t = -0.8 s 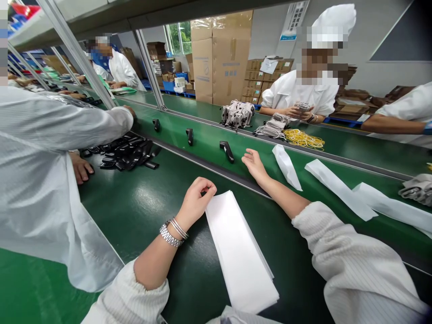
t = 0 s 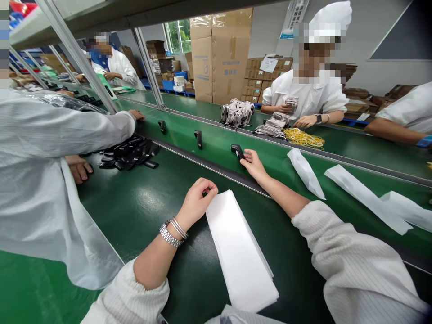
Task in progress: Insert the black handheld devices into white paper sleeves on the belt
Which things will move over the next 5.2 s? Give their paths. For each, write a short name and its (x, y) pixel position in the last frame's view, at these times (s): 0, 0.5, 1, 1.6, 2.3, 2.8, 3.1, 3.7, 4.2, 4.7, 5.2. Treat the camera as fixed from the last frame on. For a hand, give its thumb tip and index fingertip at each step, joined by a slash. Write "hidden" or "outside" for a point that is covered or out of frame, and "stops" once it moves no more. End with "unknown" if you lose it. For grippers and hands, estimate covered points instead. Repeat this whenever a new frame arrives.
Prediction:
black handheld device: (238, 152) (248, 153) (231, 157) (227, 159) hidden hidden hidden hidden hidden hidden hidden
white paper sleeve: (240, 250) (240, 250) (240, 250) (237, 238) (243, 186) outside stops
black handheld device: (198, 139) (198, 139) (198, 139) (198, 139) (198, 139) (236, 149) (237, 158) (228, 166) (207, 220) (211, 228) (212, 215)
white paper sleeve: hidden hidden hidden hidden (239, 245) (241, 250) (242, 248) (240, 248) (226, 251) (229, 268) (232, 263)
left hand: (215, 189)/(216, 193) (215, 203)/(208, 202) (212, 193)/(211, 197) (216, 188)/(214, 190) (210, 184)/(209, 187) (213, 190)/(214, 195) (219, 193)/(215, 196) (221, 194)/(220, 196) (213, 183)/(211, 189) (212, 183)/(209, 187) (210, 236)/(207, 245)
right hand: (241, 160)/(243, 151) (250, 160)/(250, 150) (228, 163)/(241, 141) (223, 164)/(235, 143) (229, 157)/(226, 165) (238, 157)/(239, 147) (232, 162)/(241, 142) (224, 169)/(233, 148) (211, 198)/(210, 191) (198, 209)/(198, 205) (202, 200)/(203, 198)

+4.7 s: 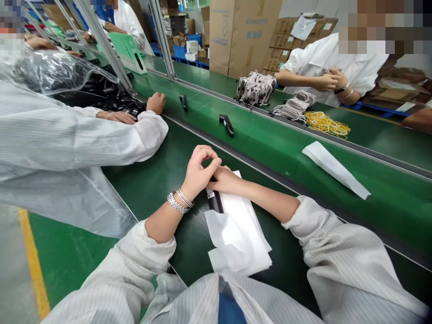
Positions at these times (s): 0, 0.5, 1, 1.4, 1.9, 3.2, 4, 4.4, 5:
black handheld device: (215, 200) (217, 188) (230, 182) hidden hidden hidden hidden hidden hidden
white paper sleeve: (228, 234) (231, 231) (245, 245) (314, 253) (329, 170) hidden hidden hidden hidden
black handheld device: (227, 125) (227, 125) (227, 125) (227, 125) (227, 125) (268, 143) hidden hidden hidden
white paper sleeve: hidden hidden hidden (240, 236) (240, 236) (254, 240) (315, 149) hidden hidden
black handheld device: (184, 103) (184, 103) (184, 103) (184, 103) (184, 103) (184, 103) (184, 103) (238, 123) (254, 144)
white paper sleeve: hidden hidden hidden hidden hidden hidden (238, 225) (241, 227) (248, 241)
left hand: (219, 159)/(216, 163) (212, 207)/(209, 213) (219, 177)/(217, 185) (234, 154)/(233, 164) (216, 174)/(206, 176) (238, 179)/(233, 182) (221, 164)/(216, 167) (221, 165)/(220, 172) (234, 173)/(232, 175)
right hand: (202, 183)/(203, 179) (207, 174)/(208, 173) (221, 167)/(215, 180) (233, 163)/(229, 167) (293, 127)/(288, 136) (255, 148)/(273, 113) (265, 124)/(262, 131) (238, 132)/(241, 123) (241, 156)/(255, 126)

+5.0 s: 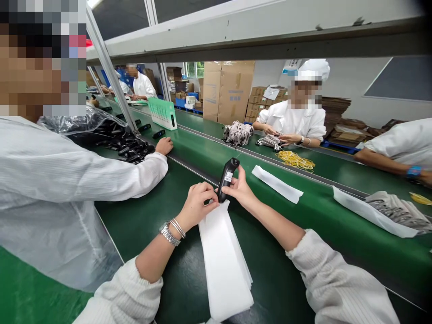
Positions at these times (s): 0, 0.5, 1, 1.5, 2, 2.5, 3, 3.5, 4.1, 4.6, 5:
white paper sleeve: (225, 259) (221, 239) (333, 212) stops
left hand: (218, 202)/(217, 203) (211, 187)/(211, 191) (201, 191)/(201, 195) (204, 194)/(204, 197) (205, 194)/(205, 198) (205, 194)/(205, 198) stops
right hand: (222, 188)/(234, 164) (219, 191)/(217, 200) (242, 175)/(241, 165) (238, 177)/(245, 167) (237, 178)/(244, 168) (237, 179)/(244, 168) (238, 178)/(246, 166) (238, 179)/(244, 168) stops

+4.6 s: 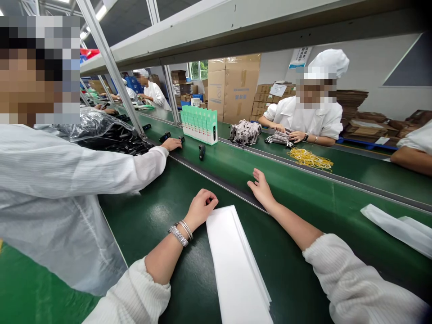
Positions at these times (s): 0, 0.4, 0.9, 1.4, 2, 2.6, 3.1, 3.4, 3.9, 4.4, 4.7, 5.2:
black handheld device: (202, 152) (202, 152) (202, 152) (202, 152) (202, 152) (202, 152) (202, 152) (265, 170) (265, 169) (260, 166) (255, 170) (244, 176)
left hand: (216, 200)/(216, 203) (216, 200)/(216, 204) (216, 201)/(217, 204) (217, 201)/(217, 205) (218, 201)/(218, 204) (222, 199)/(219, 200) (220, 199)/(219, 201) (220, 199)/(219, 202) (218, 203)/(211, 206) (216, 205)/(213, 212) (217, 211)/(213, 214) (224, 207)/(222, 210)
right hand: (248, 181)/(252, 169) (248, 181)/(252, 169) (247, 182)/(251, 170) (247, 182)/(250, 170) (247, 183)/(250, 170) (248, 180)/(250, 167) (248, 181)/(249, 169) (248, 182)/(247, 172) (256, 180)/(253, 175) (255, 176)/(262, 163) (248, 177)/(258, 162) (235, 183)/(250, 162)

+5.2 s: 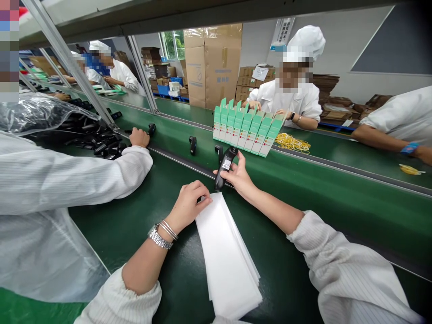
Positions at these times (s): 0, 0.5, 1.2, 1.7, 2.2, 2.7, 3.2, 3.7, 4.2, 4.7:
white paper sleeve: (227, 255) (203, 241) (281, 167) stops
black handheld device: (219, 154) (219, 154) (238, 159) (225, 166) (224, 169) hidden hidden hidden hidden hidden
white paper sleeve: hidden (229, 261) (229, 261) (225, 258) (224, 256) (205, 239) (291, 176) stops
black handheld device: (193, 145) (193, 145) (193, 145) (193, 145) (193, 145) (193, 145) (239, 160) (236, 157) (217, 180) hidden
white paper sleeve: hidden hidden hidden hidden hidden (229, 262) (229, 262) (231, 263) (230, 266) (246, 190)
left hand: (211, 198)/(209, 201) (201, 186)/(201, 189) (203, 202)/(199, 209) (206, 196)/(204, 199) (211, 198)/(211, 201) (201, 186)/(200, 190) (204, 200)/(201, 203) (206, 195)/(206, 200) (212, 197)/(210, 200) (199, 185)/(199, 189)
right hand: (221, 172)/(235, 150) (204, 196)/(201, 197) (240, 167)/(240, 161) (222, 171)/(235, 147) (221, 171)/(234, 151) (206, 191)/(207, 195) (238, 166)/(241, 159) (236, 161)/(242, 149) (214, 182)/(214, 168) (231, 161)/(228, 167)

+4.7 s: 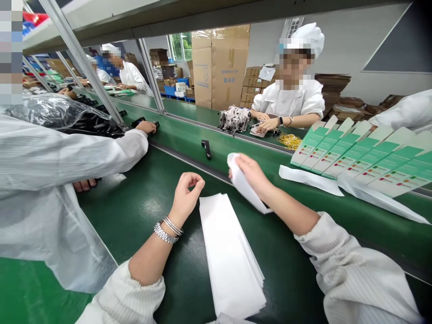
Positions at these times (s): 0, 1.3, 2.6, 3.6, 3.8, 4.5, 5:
white paper sleeve: (247, 185) (348, 200) stops
white paper sleeve: (231, 257) (231, 257) (207, 234) (275, 173) stops
left hand: (203, 181)/(202, 184) (206, 198)/(202, 198) (203, 181)/(202, 184) (202, 183)/(203, 184) (203, 184)/(204, 184) (205, 187)/(207, 186) (207, 190)/(209, 188)
right hand: (234, 158)/(231, 165) (236, 167)/(236, 154) (203, 183)/(200, 184) (238, 158)/(239, 149) (238, 160)/(241, 149) (237, 160)/(240, 150) (237, 161)/(239, 153)

